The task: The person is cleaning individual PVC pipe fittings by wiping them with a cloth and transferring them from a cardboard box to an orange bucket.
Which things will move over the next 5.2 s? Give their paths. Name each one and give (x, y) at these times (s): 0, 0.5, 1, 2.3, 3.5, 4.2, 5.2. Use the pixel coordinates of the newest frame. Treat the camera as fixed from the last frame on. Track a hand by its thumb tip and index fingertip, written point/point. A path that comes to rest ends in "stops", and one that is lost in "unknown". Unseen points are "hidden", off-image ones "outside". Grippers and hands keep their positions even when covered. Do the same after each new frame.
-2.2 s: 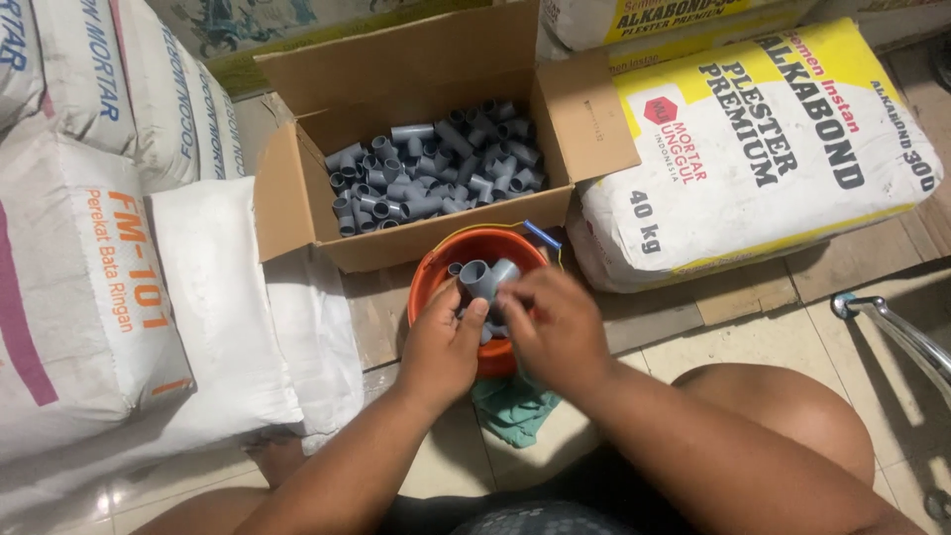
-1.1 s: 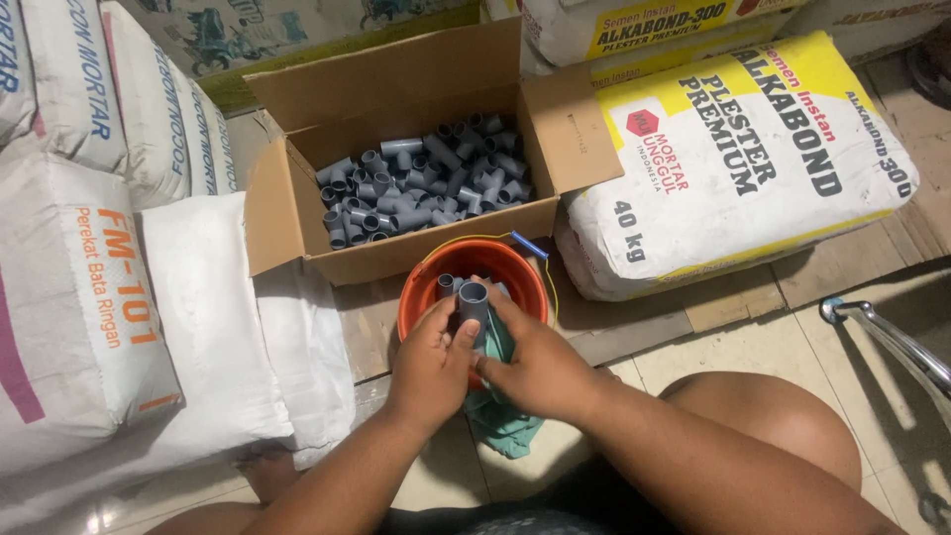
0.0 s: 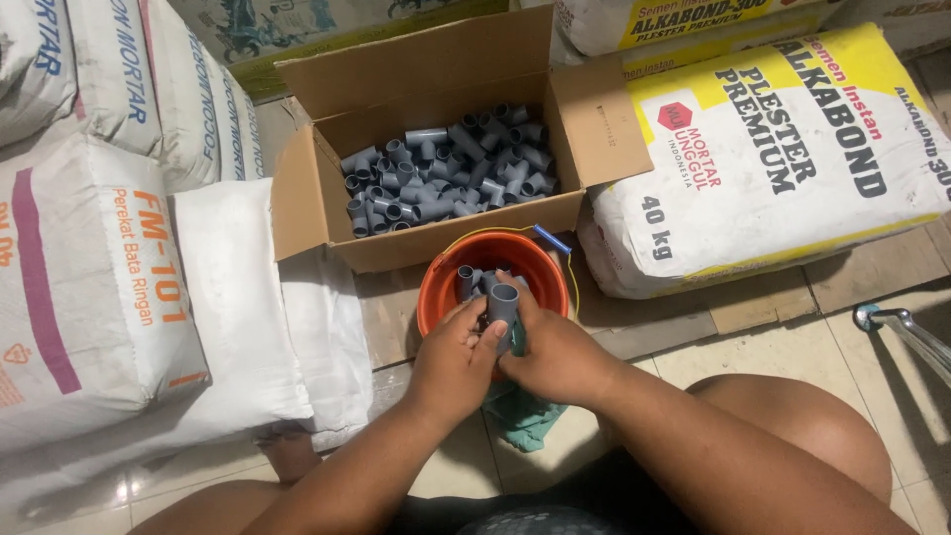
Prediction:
grey PVC tee fitting: (502, 309) (488, 302) (492, 311) (478, 305) (483, 316) (500, 308) (518, 303)
green cloth rag: (523, 413) (513, 419) (508, 407) (499, 407) (519, 390) (512, 391) (520, 398)
left hand: (499, 323)/(493, 296) (485, 316)/(475, 299) (488, 322)/(484, 301) (478, 315)/(473, 297) (485, 334)/(478, 313) (501, 328)/(488, 297) (496, 329)/(493, 320)
right hand: (503, 358)/(508, 279) (507, 385)/(510, 296) (503, 364)/(501, 282) (502, 357)/(503, 299) (522, 300)/(522, 279) (508, 342)/(494, 288) (510, 341)/(508, 288)

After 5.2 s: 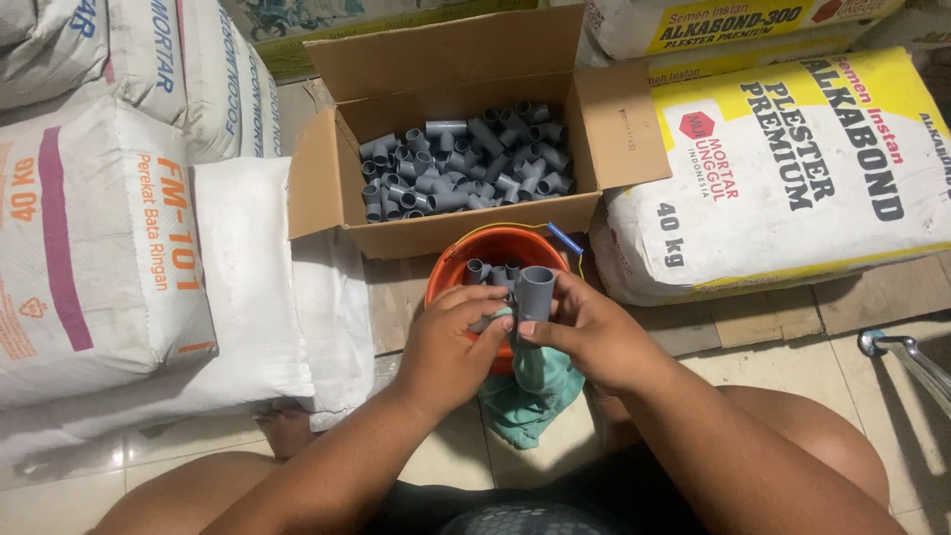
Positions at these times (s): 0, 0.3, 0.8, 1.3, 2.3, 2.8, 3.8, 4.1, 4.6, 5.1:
grey PVC tee fitting: (533, 296) (527, 311) (521, 293) (520, 311) (509, 320) (513, 306) (504, 314) (510, 311) (513, 307) (512, 317)
green cloth rag: (530, 389) (528, 397) (521, 394) (521, 397) (514, 400) (519, 402) (522, 414) (525, 407) stops
left hand: (510, 320)/(508, 311) (499, 316)/(505, 299) (497, 314)/(500, 305) (494, 327)/(503, 322) (489, 322)/(502, 312) (490, 334)/(497, 318) (501, 354)/(511, 337) (503, 352)/(514, 336) (509, 357)/(519, 341) (483, 321)/(493, 305)
right hand: (524, 332)/(524, 280) (524, 348)/(526, 280) (521, 320)/(520, 283) (534, 305)/(515, 304) (522, 312)/(507, 334) (529, 313)/(520, 336) (525, 314)/(521, 348) (536, 306)/(530, 345) (536, 304)/(530, 341) (537, 300)/(521, 336)

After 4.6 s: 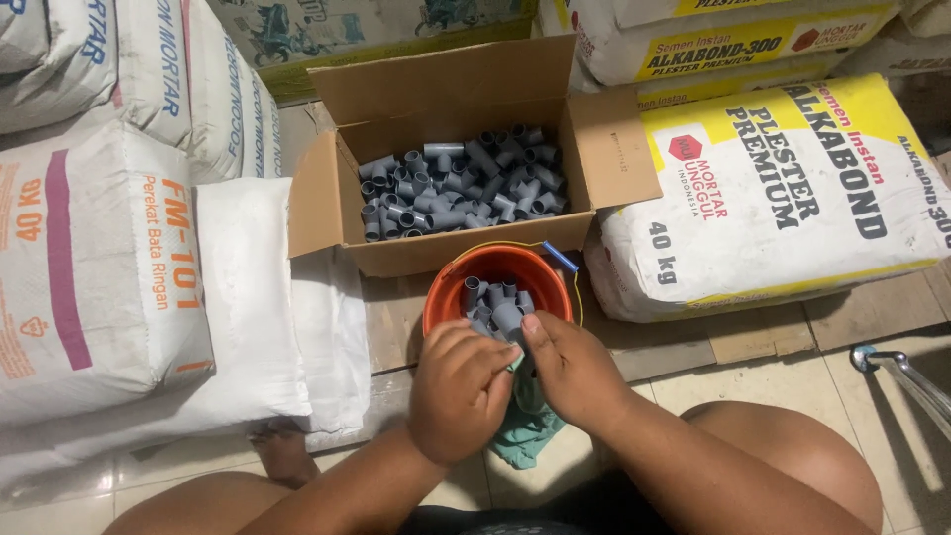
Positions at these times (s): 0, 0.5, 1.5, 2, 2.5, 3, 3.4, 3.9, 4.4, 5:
grey PVC tee fitting: (510, 322) (508, 332) (505, 332) (504, 330) (512, 315) (516, 320) (514, 322) (511, 325) (503, 324) (483, 309)
left hand: (506, 371)/(515, 355) (480, 336)/(490, 321) (489, 355)/(496, 334) (498, 360)/(503, 348) (513, 369)/(505, 354) (499, 379)/(501, 352) (509, 377)/(510, 365) (501, 367)/(494, 306) (487, 361)/(489, 308) (469, 339)/(478, 278)
right hand: (532, 320)/(527, 356) (533, 316)/(517, 351) (515, 337)/(523, 361) (513, 330)/(526, 336) (514, 325)/(523, 326) (527, 328)/(513, 329) (541, 305)/(514, 313) (511, 298)/(504, 313) (507, 320)/(505, 318) (540, 306)/(531, 294)

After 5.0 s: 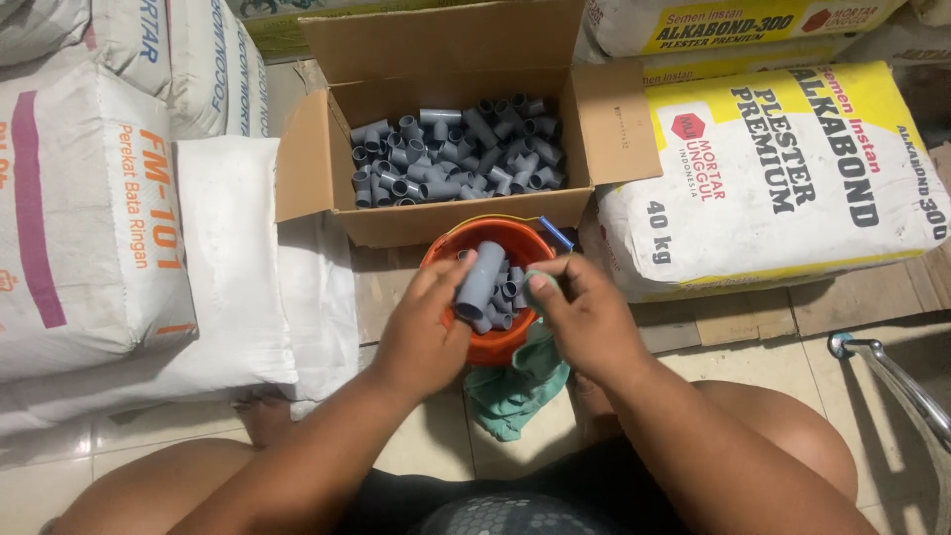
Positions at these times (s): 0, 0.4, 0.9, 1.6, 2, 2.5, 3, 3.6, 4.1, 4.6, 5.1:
grey PVC tee fitting: (478, 281) (502, 318) (487, 328) (485, 334) (486, 336) (485, 320) (486, 324) (484, 327) (483, 330) (485, 317) (480, 324)
green cloth rag: (517, 383) (521, 392) (511, 402) (513, 410) (510, 412) (510, 415) (513, 406) (510, 411) (511, 411) (501, 416) (510, 407)
left hand: (463, 311)/(474, 249) (479, 335)/(507, 276) (503, 349)/(489, 280) (488, 371)/(491, 272) (488, 371)/(490, 271) (487, 365)/(487, 283) (485, 369)/(487, 282) (483, 369)/(489, 288) (483, 370)/(489, 286) (487, 369)/(488, 287) (485, 359)/(474, 280)
right hand: (537, 280)/(529, 268) (520, 296)/(524, 288) (512, 321)/(495, 301) (512, 330)/(489, 311) (510, 342)/(486, 325) (502, 351)/(479, 333) (515, 326)/(498, 306) (505, 333)/(499, 321) (507, 329)/(495, 313) (494, 358)/(479, 342) (511, 322)/(498, 306)

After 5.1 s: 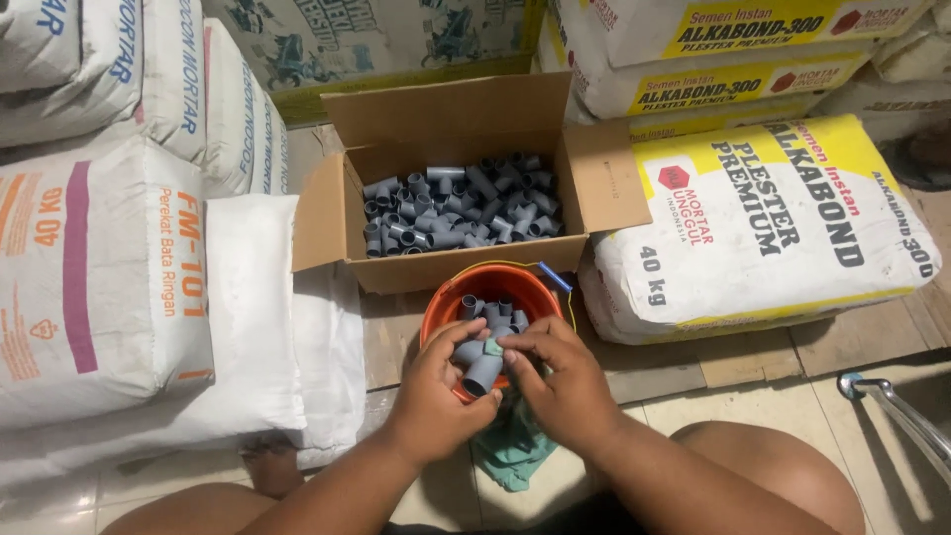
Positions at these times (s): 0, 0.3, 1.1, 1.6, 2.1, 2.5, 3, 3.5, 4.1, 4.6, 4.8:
grey PVC tee fitting: (483, 364) (484, 365) (494, 374) (484, 360) (482, 364) (495, 346) (491, 338) (492, 341) (480, 356) stops
left hand: (488, 398)/(477, 322) (495, 394)/(486, 341) (485, 388)/(490, 361) (482, 357)/(478, 347) (477, 350)/(475, 344) (471, 346)/(475, 346) (484, 366)/(478, 341) (487, 375)/(478, 335) (490, 377)/(475, 342) (490, 376)/(475, 342) (488, 369)/(474, 340)
right hand: (511, 362)/(500, 346) (511, 358)/(501, 346) (536, 341)/(530, 329) (511, 356)/(504, 343) (510, 365)/(501, 351) (511, 379)/(493, 361) (512, 363)/(499, 348) (511, 366)/(506, 350) (514, 358)/(505, 340) (514, 368)/(503, 344) (511, 369)/(496, 347)

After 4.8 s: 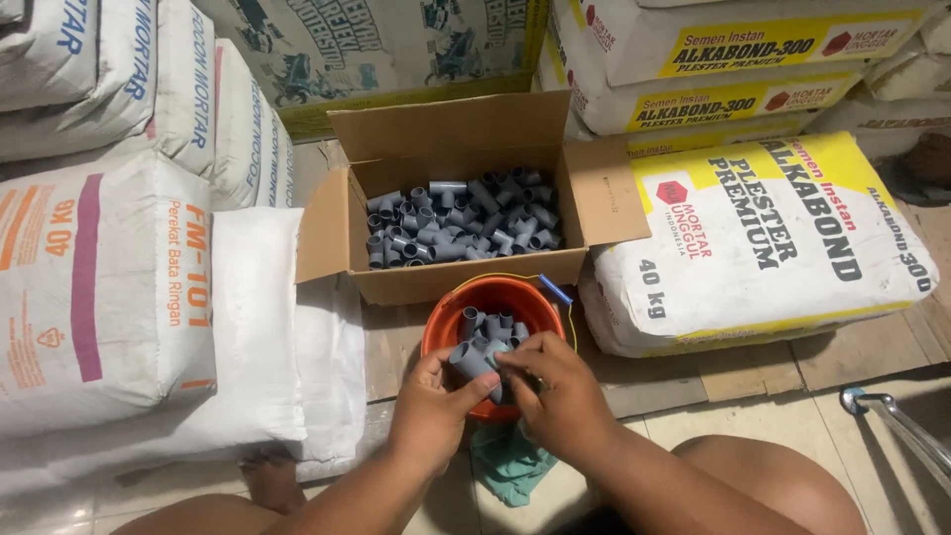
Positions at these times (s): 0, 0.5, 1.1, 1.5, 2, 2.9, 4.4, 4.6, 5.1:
left hand: (490, 383)/(476, 353) (488, 390)/(476, 355) (485, 385)/(484, 345) (491, 382)/(475, 347) (479, 372)/(465, 343) (478, 373)/(464, 336) (496, 388)/(473, 341) (499, 399)/(463, 339) (500, 404)/(464, 332)

